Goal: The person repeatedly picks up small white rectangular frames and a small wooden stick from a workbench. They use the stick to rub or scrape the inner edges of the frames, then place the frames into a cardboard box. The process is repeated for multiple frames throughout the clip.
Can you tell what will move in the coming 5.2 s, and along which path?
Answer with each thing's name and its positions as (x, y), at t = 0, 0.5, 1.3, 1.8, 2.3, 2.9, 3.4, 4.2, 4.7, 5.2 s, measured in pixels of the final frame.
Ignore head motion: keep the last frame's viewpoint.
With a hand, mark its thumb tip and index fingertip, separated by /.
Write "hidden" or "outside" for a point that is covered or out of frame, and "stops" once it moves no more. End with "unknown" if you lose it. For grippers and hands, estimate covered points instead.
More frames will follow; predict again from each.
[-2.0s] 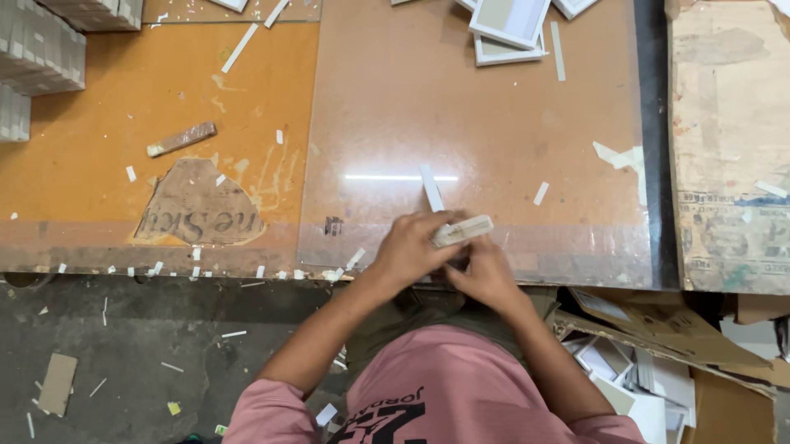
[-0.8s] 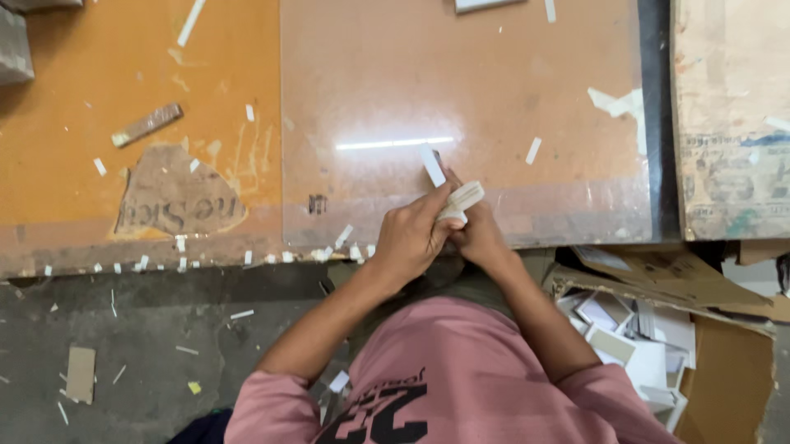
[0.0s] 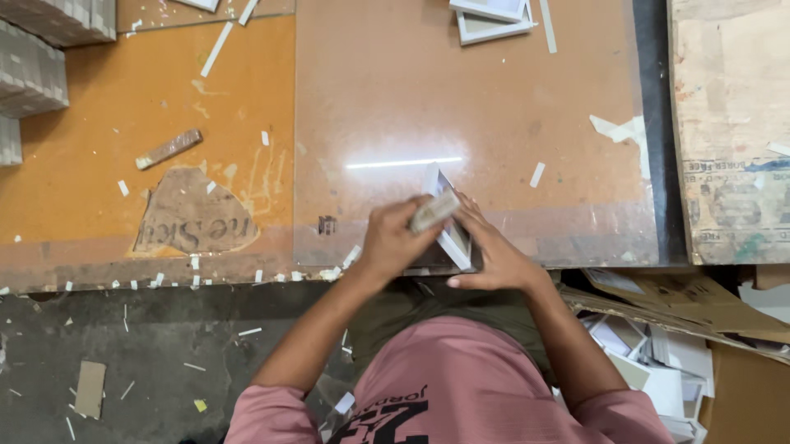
flat wooden stick: (432, 213) (446, 216) (399, 210) (395, 193) (390, 174) (432, 169) (451, 193) (366, 242) (417, 197) (427, 171)
small white frame tray: (447, 220) (444, 236) (449, 192) (446, 191) (446, 198) (452, 203) (451, 192) (445, 178) (454, 191) (446, 188)
left hand: (446, 223)/(438, 202) (444, 219)/(451, 195) (399, 222)/(399, 204) (420, 240)/(424, 218) (415, 176)/(426, 165) (435, 172)/(431, 170) (472, 203)/(473, 198) (366, 251)/(364, 233) (440, 197)/(447, 182) (454, 165)/(463, 156)
right hand: (446, 273)/(450, 200) (454, 259)/(444, 224) (446, 249)/(440, 201) (442, 243)/(440, 195) (456, 242)/(486, 164) (461, 245)/(490, 156) (458, 232)/(507, 155) (475, 183)/(466, 175) (456, 236)/(484, 188) (461, 233)/(490, 181)

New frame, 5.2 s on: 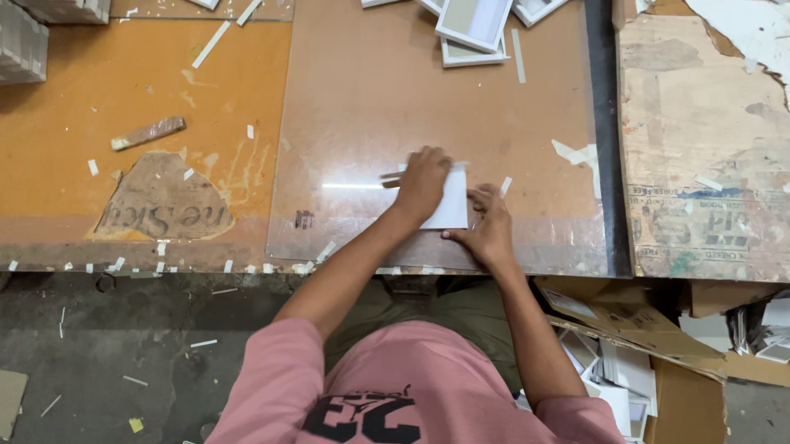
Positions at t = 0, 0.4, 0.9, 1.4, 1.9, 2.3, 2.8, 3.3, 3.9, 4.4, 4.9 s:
flat wooden stick: (420, 175) (393, 219) (326, 242) (325, 238) (325, 239) (323, 237) (431, 204) (389, 182) (435, 227) (398, 175) (453, 249)
small white frame tray: (433, 196) (421, 201) (485, 251) (483, 251) hidden hidden hidden hidden hidden hidden hidden
small white frame tray: (474, 19) (474, 19) (474, 19) (474, 19) (474, 19) (462, 61) (425, 193) (417, 203) (417, 196) (415, 219) (427, 216)
left hand: (445, 171)/(453, 164) (411, 252)/(427, 239) (342, 252)/(347, 242) (337, 247)/(346, 235) (338, 246)/(343, 231) (330, 238)/(330, 225) (418, 218)/(439, 183) (385, 198)/(401, 163) (437, 237)/(434, 210) (401, 176)/(400, 165) (451, 264)/(448, 232)
right hand: (446, 236)/(474, 191) (445, 244)/(442, 204) (508, 314)/(529, 312) (466, 287)/(463, 221) (505, 210)/(522, 175) (470, 100)/(477, 84) (437, 239)/(434, 212) (426, 238)/(420, 215) (418, 237)/(428, 191) (412, 236)/(416, 195) (430, 258)/(436, 220)

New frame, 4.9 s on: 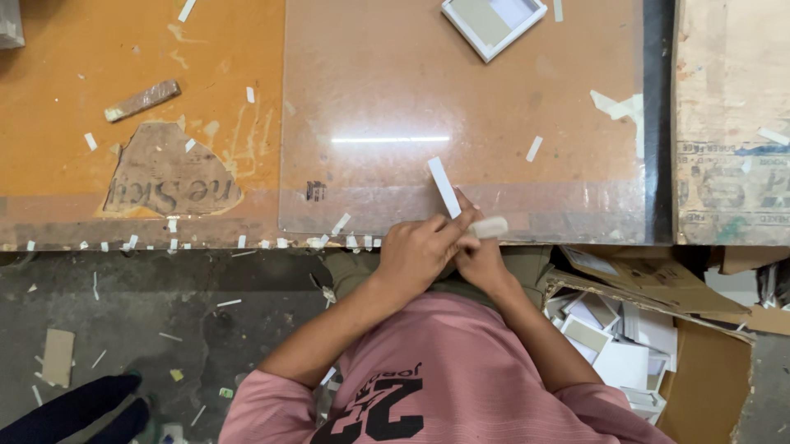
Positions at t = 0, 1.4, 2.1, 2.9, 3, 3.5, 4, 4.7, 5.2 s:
flat wooden stick: (475, 231) (386, 102) (432, 148) (402, 174) (428, 171) (338, 191) (394, 143) (418, 87) (389, 147)
small white frame tray: (446, 194) (441, 175) (453, 190) (443, 186) (433, 186) (462, 181) (458, 150) (459, 145) (460, 140)
left hand: (472, 247)/(469, 212) (396, 109)/(388, 102) (432, 153)/(435, 138) (429, 159)/(437, 147) (457, 176)/(463, 169) (355, 185)/(360, 174) (412, 142)/(408, 126) (447, 101)/(454, 99) (403, 144)/(407, 126)
right hand: (449, 233)/(456, 193) (451, 216)/(448, 179) (449, 204)/(507, 158) (432, 233)/(496, 161) (433, 230)/(498, 159) (472, 206)/(489, 180) (467, 184)/(507, 110) (459, 189)/(505, 113) (452, 185)/(507, 119)

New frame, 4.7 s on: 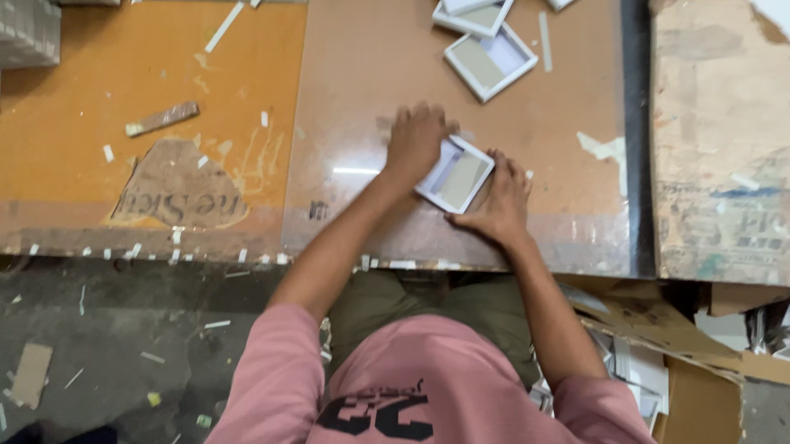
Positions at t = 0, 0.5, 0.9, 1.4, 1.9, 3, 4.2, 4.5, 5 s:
flat wooden stick: (417, 126) (388, 177) (447, 218) (443, 179) (389, 139) (322, 179) (466, 186) (472, 189) (397, 209)
small white frame tray: (453, 174) (451, 169) (440, 173) (440, 186) (440, 187) (647, 440) stops
small white frame tray: hidden hidden hidden hidden hidden (503, 160) (464, 186) (466, 180) (455, 179)
left hand: (443, 139)/(449, 137) (401, 175)/(405, 160) (448, 227)/(457, 211) (466, 193)/(474, 184) (415, 153)/(431, 147) (339, 176)/(339, 166) (477, 182)/(477, 176) (466, 211)/(478, 194) (400, 221)/(410, 200)
right hand: (451, 219)/(494, 153) (445, 215)/(496, 158) (448, 219)/(487, 160) (453, 228)/(491, 163) (452, 232)/(490, 167) (465, 196)/(488, 171) (452, 225)/(464, 205) (456, 214)/(513, 178) (448, 224)/(466, 213)

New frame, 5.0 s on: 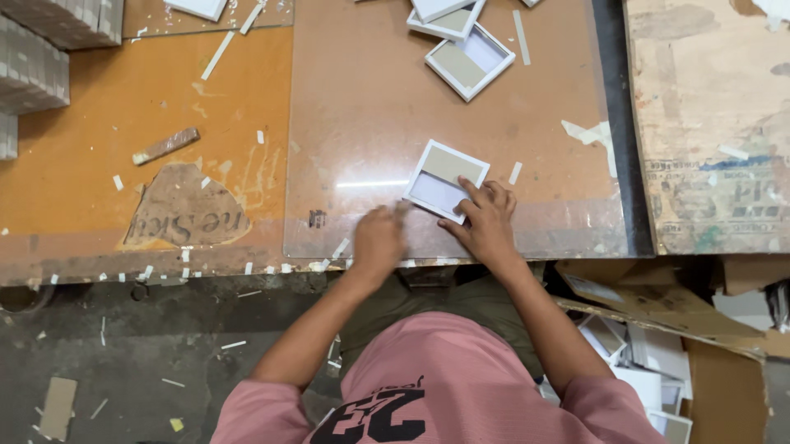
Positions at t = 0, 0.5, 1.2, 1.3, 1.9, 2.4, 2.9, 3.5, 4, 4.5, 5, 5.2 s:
flat wooden stick: (393, 215) (404, 190) (421, 210) (429, 221) (384, 179) (429, 237) (416, 207) (419, 196) (423, 178) (423, 167) (399, 225) (385, 217)
small white frame tray: (446, 181) (425, 204) (413, 205) (406, 204) (405, 232) (412, 233) (418, 236) (446, 227) (443, 191) (432, 190) stops
left hand: (396, 226)/(405, 205) (411, 202)/(420, 173) (423, 217)/(421, 193) (426, 224)/(430, 200) (390, 180)/(379, 172) (421, 240)/(416, 225) (420, 231)/(405, 205) (414, 198)/(405, 179) (441, 176)/(441, 176) (440, 168)/(444, 161) (422, 224)/(430, 215) (409, 204)/(416, 196)
right hand: (443, 225)/(460, 213) (455, 218)/(438, 217) (415, 250)/(418, 222) (417, 248)/(417, 231) (395, 253)/(396, 235) (418, 261)/(412, 243) (415, 265)/(413, 232) (443, 251)/(443, 228) (439, 243)/(477, 193) (411, 225)/(464, 185) (414, 228)/(480, 184) (417, 230)/(482, 180)

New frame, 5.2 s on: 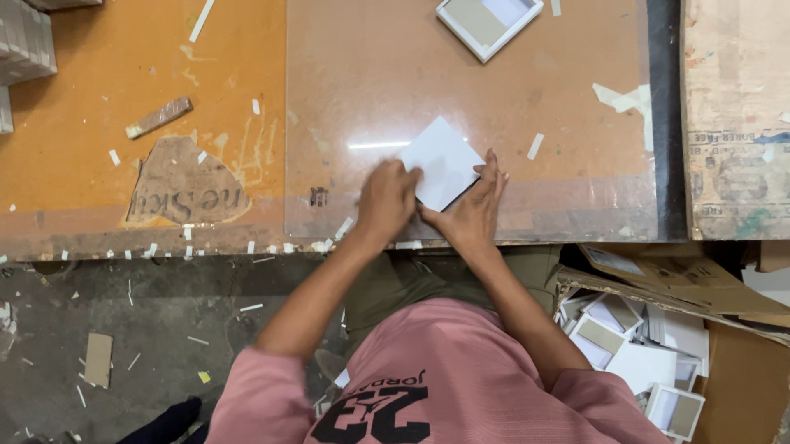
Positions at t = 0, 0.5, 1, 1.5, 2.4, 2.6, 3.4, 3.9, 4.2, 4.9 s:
flat wooden stick: (389, 191) (381, 215) (349, 211) (370, 175) (360, 164) (360, 164) (360, 164) (348, 161) (346, 163) (372, 136)
small white frame tray: (489, 19) (489, 19) (489, 19) (472, 118) (461, 157) (388, 126) outside outside outside hidden
small white frame tray: outside outside outside outside outside outside outside outside outside (400, 202)
left hand: (413, 180)/(421, 171) (381, 225)/(396, 212) (358, 216)/(359, 200) (363, 185)/(363, 166) (441, 171)/(419, 143) (376, 149)/(375, 140) outside (352, 168)/(338, 154) (348, 174)/(336, 161) (369, 141)/(365, 130)
right hand: (423, 207)/(495, 154) (432, 222)/(473, 172) (559, 240)/(587, 219) (442, 165)/(455, 132) (449, 155)/(449, 115) (358, 147)/(345, 102) (426, 60)/(441, 16) (421, 62)/(452, 15) (416, 51)/outside (447, 245)/(457, 177)

